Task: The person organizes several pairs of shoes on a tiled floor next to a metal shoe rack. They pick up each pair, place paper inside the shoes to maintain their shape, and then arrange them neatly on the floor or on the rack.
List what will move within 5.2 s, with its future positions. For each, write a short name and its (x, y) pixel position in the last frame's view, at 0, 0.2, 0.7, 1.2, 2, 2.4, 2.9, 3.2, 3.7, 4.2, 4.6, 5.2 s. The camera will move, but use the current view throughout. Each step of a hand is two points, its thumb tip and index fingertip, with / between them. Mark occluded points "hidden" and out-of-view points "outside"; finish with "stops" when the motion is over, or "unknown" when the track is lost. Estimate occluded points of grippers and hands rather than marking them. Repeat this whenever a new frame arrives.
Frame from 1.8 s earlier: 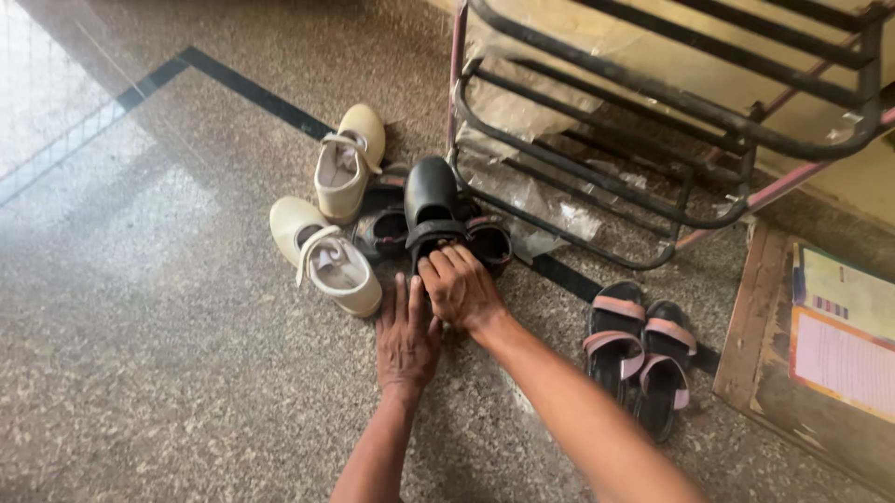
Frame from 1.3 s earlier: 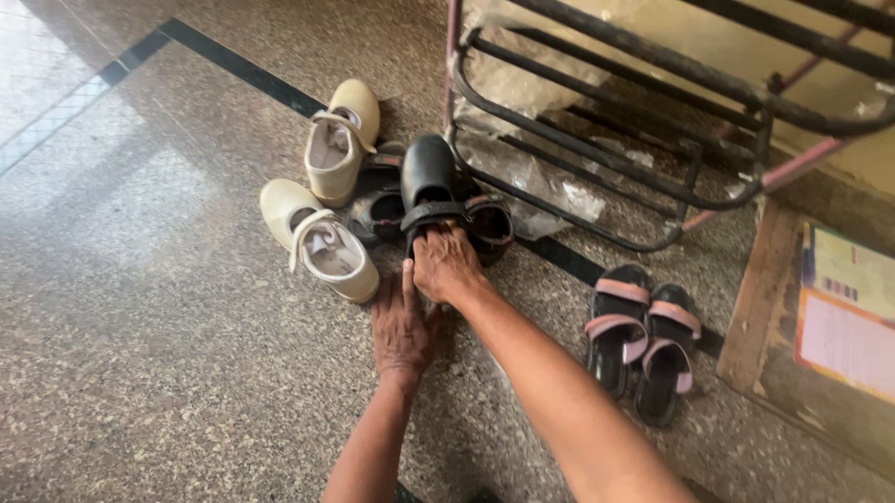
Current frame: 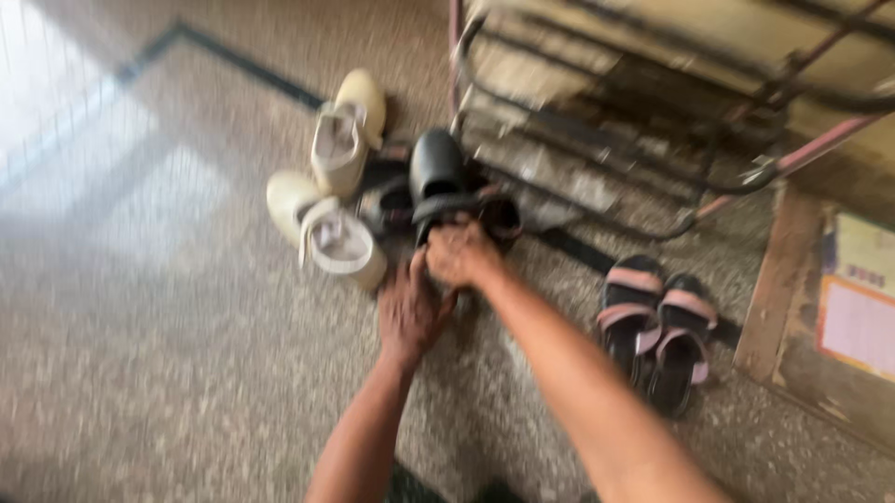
black strap shoe: (441, 184) (445, 181) (445, 183) (445, 190) (445, 184) (444, 192) (446, 193) (434, 198) (437, 212) (511, 32) outside outside
left hand: (455, 296)/(421, 247) (453, 297)/(420, 248) (454, 296)/(409, 245) (454, 298)/(410, 246) (449, 300)/(409, 244) (451, 293)/(423, 244) (452, 290)/(425, 244) (446, 290)/(433, 252) (467, 308)/(449, 280) (532, 212)/(548, 158) outside outside
right hand: (429, 254)/(440, 249) (431, 249)/(440, 246) (421, 246)/(438, 246) (418, 242)/(431, 222) (421, 241)/(432, 236) (461, 247)/(454, 235) (456, 282)/(461, 252) (477, 261)/(471, 275) (490, 288)/(488, 291) (606, 182)/(574, 180) outside outside

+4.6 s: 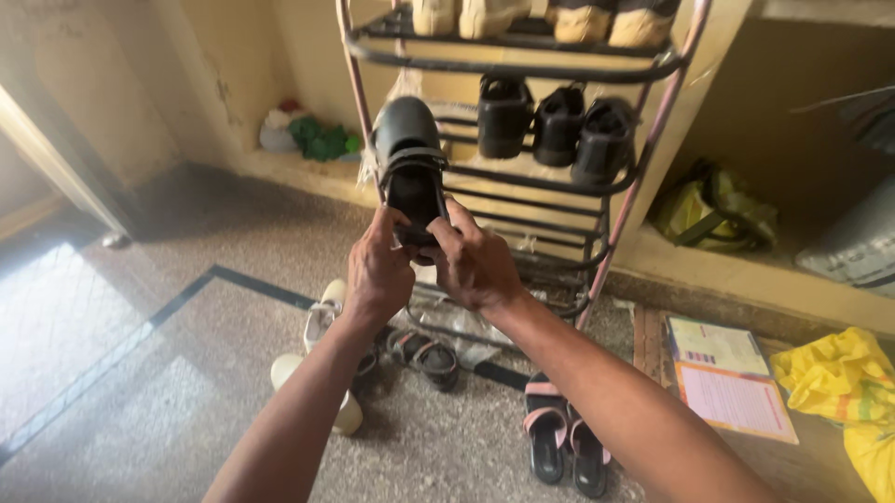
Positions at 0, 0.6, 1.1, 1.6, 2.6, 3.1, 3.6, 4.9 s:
black strap shoe: (410, 165) (446, 136) (439, 139) (447, 135) (448, 156) (448, 156) (448, 156) hidden
cream sneaker: (489, 17) (489, 17) (489, 17) (468, 22) (459, 19) (339, 188) (358, 344) (365, 387)
crumpled white paper stuffing: hidden hidden hidden hidden (463, 21) (377, 221) (382, 365) (394, 373)
left hand: (408, 249)/(401, 222) (426, 177)/(423, 128) (442, 171)/(402, 117) (441, 173)/(416, 118) (440, 56)/(398, 29) (384, 243)/(373, 216) (376, 388)/(363, 366) (394, 441)/(358, 412)
right hand: (437, 249)/(431, 226) (436, 166)/(455, 151) (462, 106)/(454, 106) (479, 45)/outside (464, 99)/(463, 71) (407, 251)/(406, 232) (391, 371)/(389, 359) (405, 365)/(404, 363)

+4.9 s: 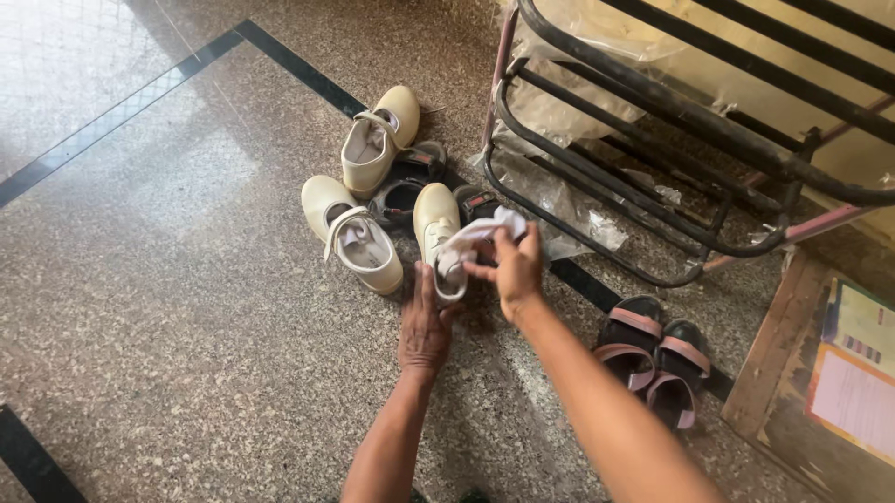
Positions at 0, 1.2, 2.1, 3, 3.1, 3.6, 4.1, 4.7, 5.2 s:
crumpled white paper stuffing: (482, 233) (462, 254) (456, 262) (439, 276) (441, 275) (436, 270) (446, 251) stops
right hand: (500, 228)/(498, 224) (464, 260)/(467, 251) (457, 275)/(468, 240) (449, 281)/(446, 274) (453, 281)/(446, 274) (443, 264)/(445, 253) (462, 297)/(442, 267) (459, 292)/(446, 258) (456, 283)/(447, 255)

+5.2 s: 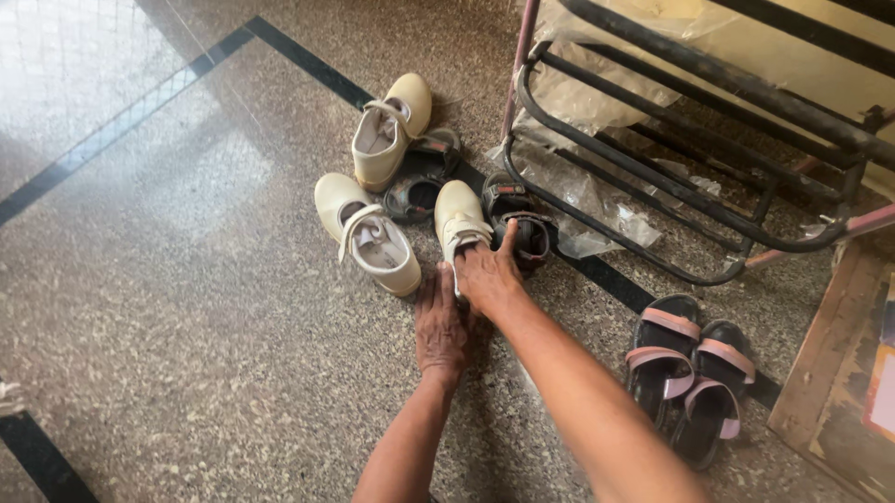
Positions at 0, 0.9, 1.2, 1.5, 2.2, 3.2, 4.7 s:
crumpled white paper stuffing: (463, 250) (466, 275) (467, 265) (469, 253) (458, 258) (493, 218) hidden
right hand: (475, 287)/(466, 258) (489, 270)/(490, 266) (463, 276)/(472, 268) (471, 246)/(465, 246) (487, 282)/(482, 273) (495, 226)/(498, 215) (475, 318)/(464, 275)

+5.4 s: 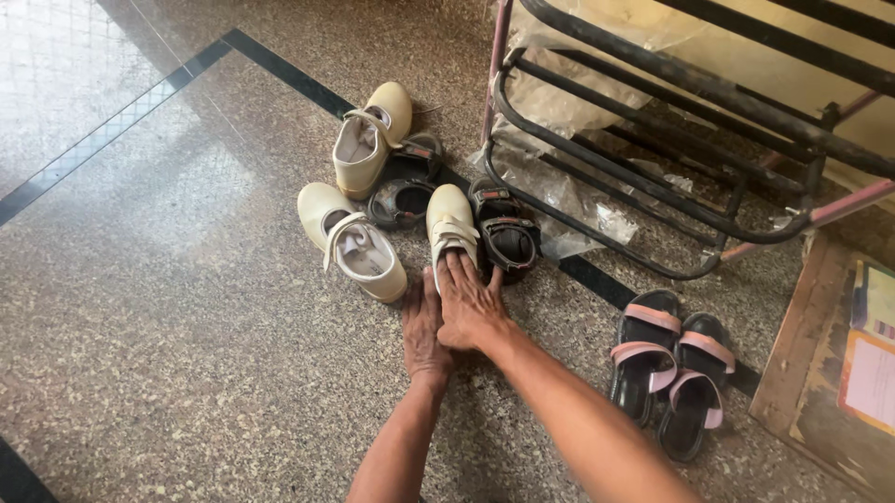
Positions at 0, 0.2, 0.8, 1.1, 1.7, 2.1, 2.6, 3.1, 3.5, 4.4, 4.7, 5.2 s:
left hand: (445, 319)/(424, 266) (449, 320)/(425, 269) (445, 318)/(429, 271) (451, 316)/(424, 271) (439, 278)/(437, 241) (441, 256)/(453, 223) (440, 246)/(446, 214) (443, 266)/(435, 258) (445, 270)/(451, 253) (438, 286)/(444, 252) (446, 289)/(445, 261) (436, 299)/(448, 257)
right hand: (450, 326)/(444, 256) (453, 318)/(442, 263) (464, 311)/(460, 269) (461, 305)/(452, 266) (471, 323)/(450, 271) (481, 301)/(468, 287) (465, 281)/(462, 280) (468, 288)/(452, 271) (462, 304)/(463, 294) (461, 298)/(468, 253) (459, 289)/(456, 267) (464, 301)/(459, 272)

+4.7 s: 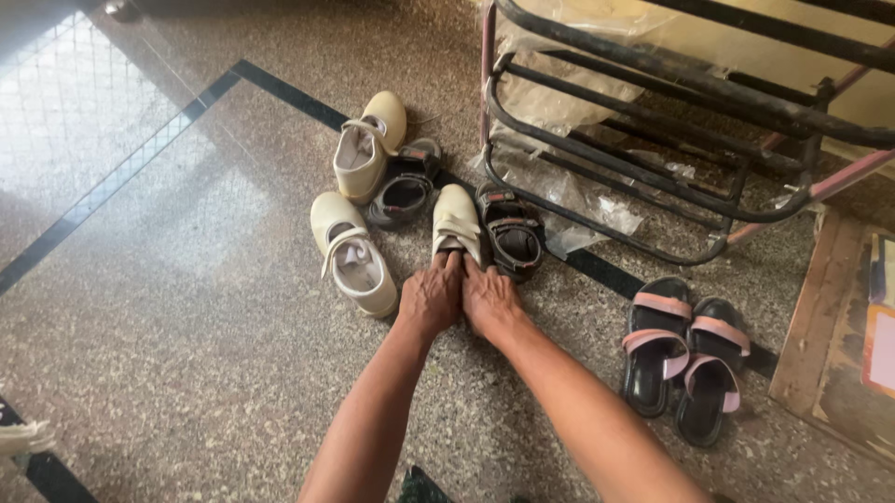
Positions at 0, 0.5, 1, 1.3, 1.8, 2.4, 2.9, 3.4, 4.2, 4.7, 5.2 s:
cream sneaker: (456, 232) (464, 233) (460, 241) (461, 240) (464, 237) (466, 247) (466, 248) (461, 251) (460, 250) (521, 295) (521, 295)
left hand: (457, 289)/(455, 262) (447, 299)/(456, 257) (453, 304)/(455, 286) (452, 299)/(454, 278) (449, 302)/(454, 279) (447, 313)/(454, 275) (458, 309)/(452, 290) (453, 312)/(449, 285) (455, 311)/(449, 279) (484, 202)/(478, 166) outside
right hand: (471, 289)/(467, 267) (477, 300)/(470, 272) (482, 311)/(466, 267) (483, 305)/(472, 267) (487, 306)/(476, 286) (486, 326)/(468, 274) (479, 320)/(469, 277) (483, 322)/(466, 280) (487, 317)/(471, 284) (505, 184)/(514, 169) outside

